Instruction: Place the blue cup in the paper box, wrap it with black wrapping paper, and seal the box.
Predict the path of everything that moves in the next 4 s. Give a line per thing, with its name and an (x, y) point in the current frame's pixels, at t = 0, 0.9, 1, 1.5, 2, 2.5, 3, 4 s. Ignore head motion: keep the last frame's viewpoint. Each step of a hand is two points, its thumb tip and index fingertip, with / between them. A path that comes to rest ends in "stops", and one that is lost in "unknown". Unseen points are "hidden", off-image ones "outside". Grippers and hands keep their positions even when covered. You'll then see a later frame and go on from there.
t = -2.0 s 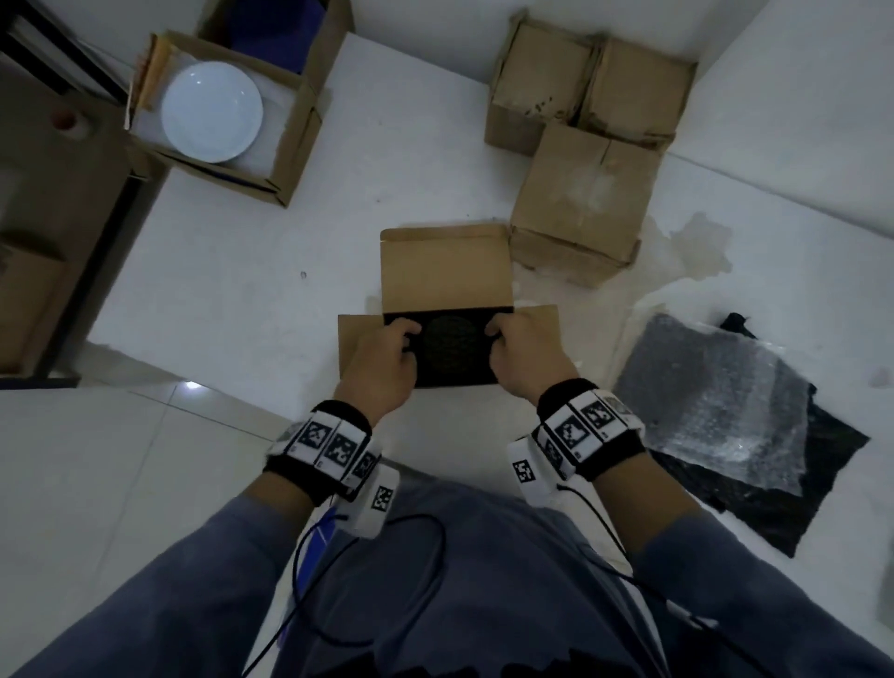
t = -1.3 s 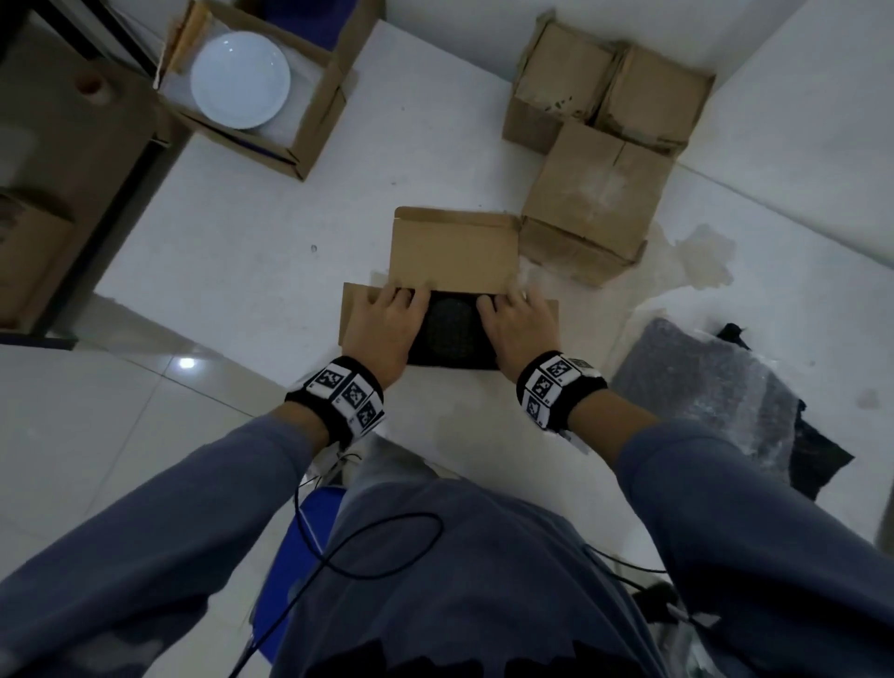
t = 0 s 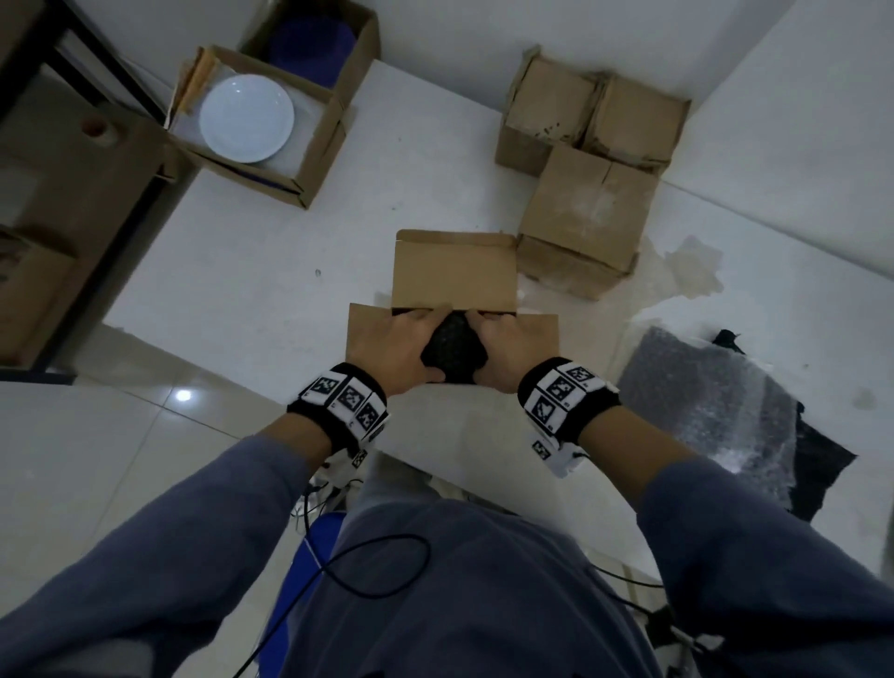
small brown cardboard box with tuck lid: (454, 343) (455, 342) (453, 342) (452, 342) (453, 342) (452, 339) (414, 302) (416, 303)
black wrapping paper bundled over a cup: (454, 347) (458, 345) (456, 346) (452, 347) (463, 348) (453, 344) (410, 303) hidden
left hand: (442, 377)/(449, 307) (444, 382)/(436, 334) (442, 379)/(437, 335) (417, 365)/(432, 323) (422, 354)/(421, 328) (413, 335)/(406, 298) (368, 304)/(359, 255) (378, 344)/(370, 300)
right hand: (477, 368)/(473, 323) (471, 370)/(468, 335) (469, 370)/(465, 330) (478, 360)/(476, 322) (514, 342)/(520, 327) (494, 355)/(513, 317) (455, 311)/(480, 286) (450, 336)/(463, 310)

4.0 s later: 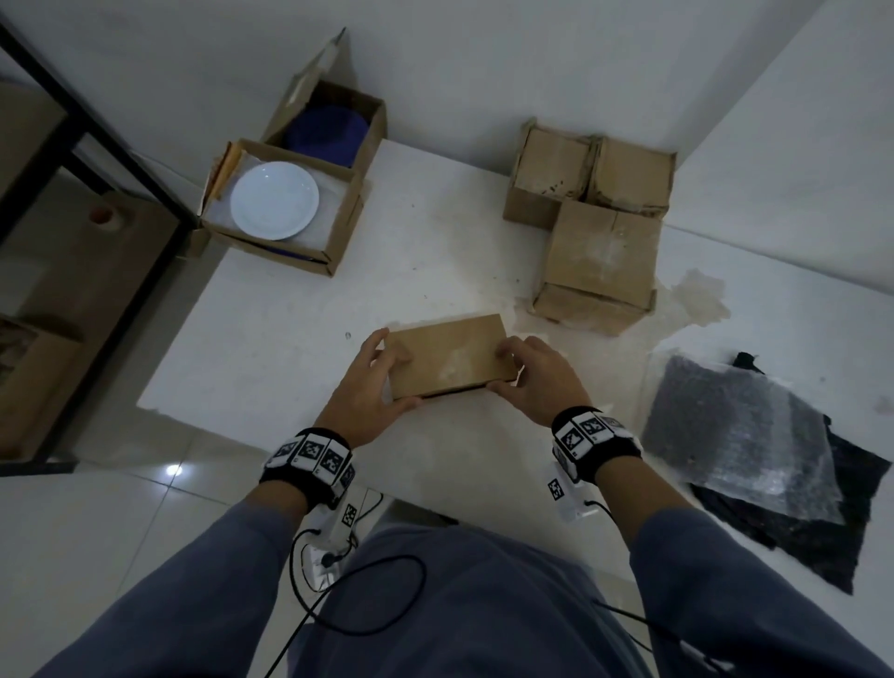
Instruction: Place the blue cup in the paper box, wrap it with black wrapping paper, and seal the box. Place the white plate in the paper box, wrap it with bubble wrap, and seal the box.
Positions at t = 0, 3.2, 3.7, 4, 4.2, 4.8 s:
small brown cardboard box with tuck lid: (448, 356) (629, 136) stops

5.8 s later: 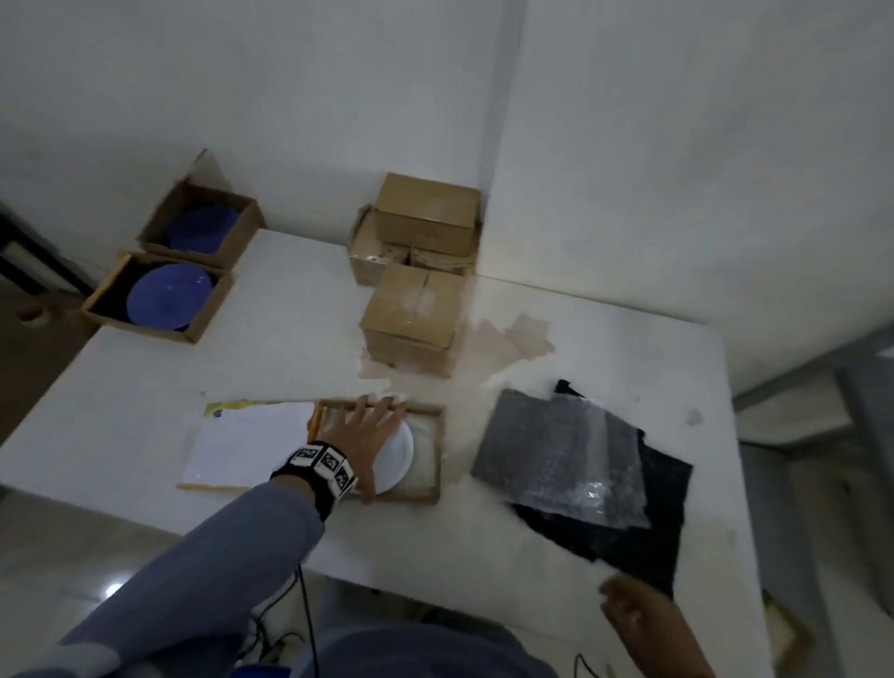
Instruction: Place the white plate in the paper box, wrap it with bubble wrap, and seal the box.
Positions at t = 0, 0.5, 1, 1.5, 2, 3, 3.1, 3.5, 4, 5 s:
clear bubble wrap sheet: (562, 456) (557, 456) (524, 411) (477, 393) (386, 443) (385, 450) (388, 453) stops

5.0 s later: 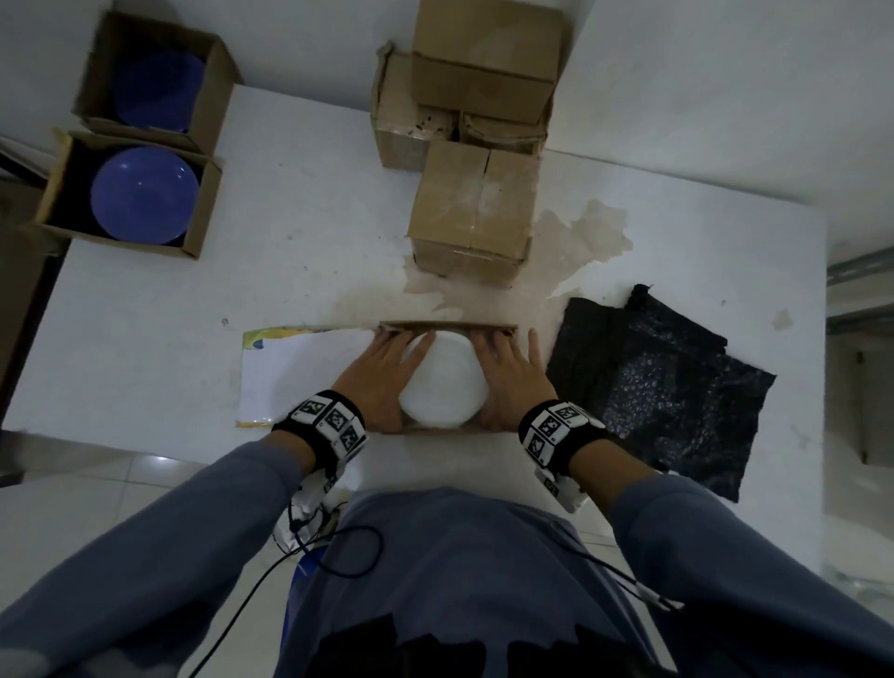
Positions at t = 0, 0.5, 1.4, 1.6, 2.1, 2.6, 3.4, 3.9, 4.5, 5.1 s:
left hand: (423, 419)/(422, 336) (430, 419)/(424, 337) (423, 413)/(423, 342) (415, 427)/(413, 354) (402, 392)/(432, 336) (413, 408)/(427, 344) (443, 368)/(399, 334) (430, 371)/(395, 331) (405, 374)/(412, 337) (389, 420)/(411, 362)
right hand: (459, 421)/(476, 332) (464, 426)/(475, 336) (459, 418)/(479, 338) (470, 415)/(490, 344) (469, 402)/(484, 341) (463, 418)/(479, 345) (457, 387)/(502, 341) (456, 391)/(497, 338) (486, 390)/(493, 349) (494, 400)/(492, 345)

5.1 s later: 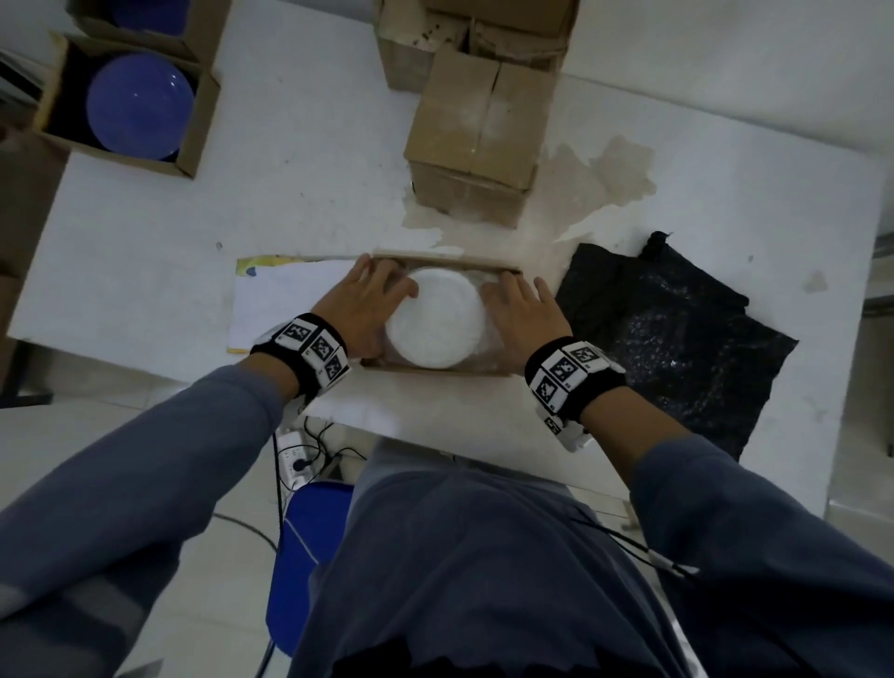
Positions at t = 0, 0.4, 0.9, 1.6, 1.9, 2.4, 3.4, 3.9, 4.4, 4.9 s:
flat cardboard box with white-lined lid: (441, 316) (441, 316) (441, 316) (386, 319) (377, 320) (382, 311) (389, 303) (408, 305) stops
clear bubble wrap sheet: (440, 317) (441, 318) (441, 317) (386, 321) (374, 327) (381, 315) hidden hidden hidden hidden
left hand: (376, 354)/(403, 297) (391, 367)/(410, 294) (370, 331)/(354, 305) (275, 344)/(256, 333) (275, 341)/(261, 332) (280, 341)/(280, 327) (384, 360)/(358, 275) (352, 363)/(384, 256) (350, 355)/(376, 265) (349, 355)/(374, 267)
right hand: (488, 344)/(490, 287) (488, 340)/(482, 277) (496, 360)/(492, 296) (429, 347)/(424, 289) (339, 309)/(318, 236) (335, 319)/(326, 271) (447, 273)/(431, 289) (472, 316)/(463, 313) (480, 307)/(479, 309) (478, 314)/(475, 314)

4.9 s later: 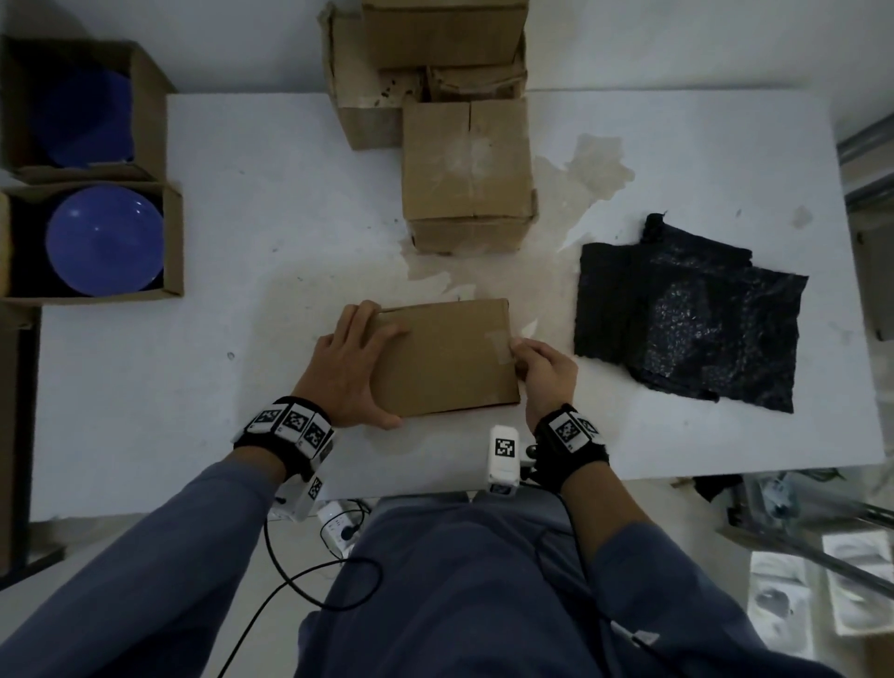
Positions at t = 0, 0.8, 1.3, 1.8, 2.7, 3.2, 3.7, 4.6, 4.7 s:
flat cardboard box with white-lined lid: (443, 358) (443, 357) (442, 358) (442, 356) (438, 357) (441, 357) (370, 349) hidden hidden
left hand: (407, 427)/(399, 331) (405, 428)/(401, 329) (407, 429)/(401, 332) (407, 432)/(403, 332) (409, 432)/(404, 333) (408, 430)/(403, 333) (383, 450)/(345, 354) unknown
right hand: (514, 344)/(510, 345) (517, 346)/(518, 346) (516, 346)/(508, 343) (530, 345)/(525, 342) (483, 338)/(494, 345) (491, 362)/(505, 384) (411, 317)/(424, 285) unknown

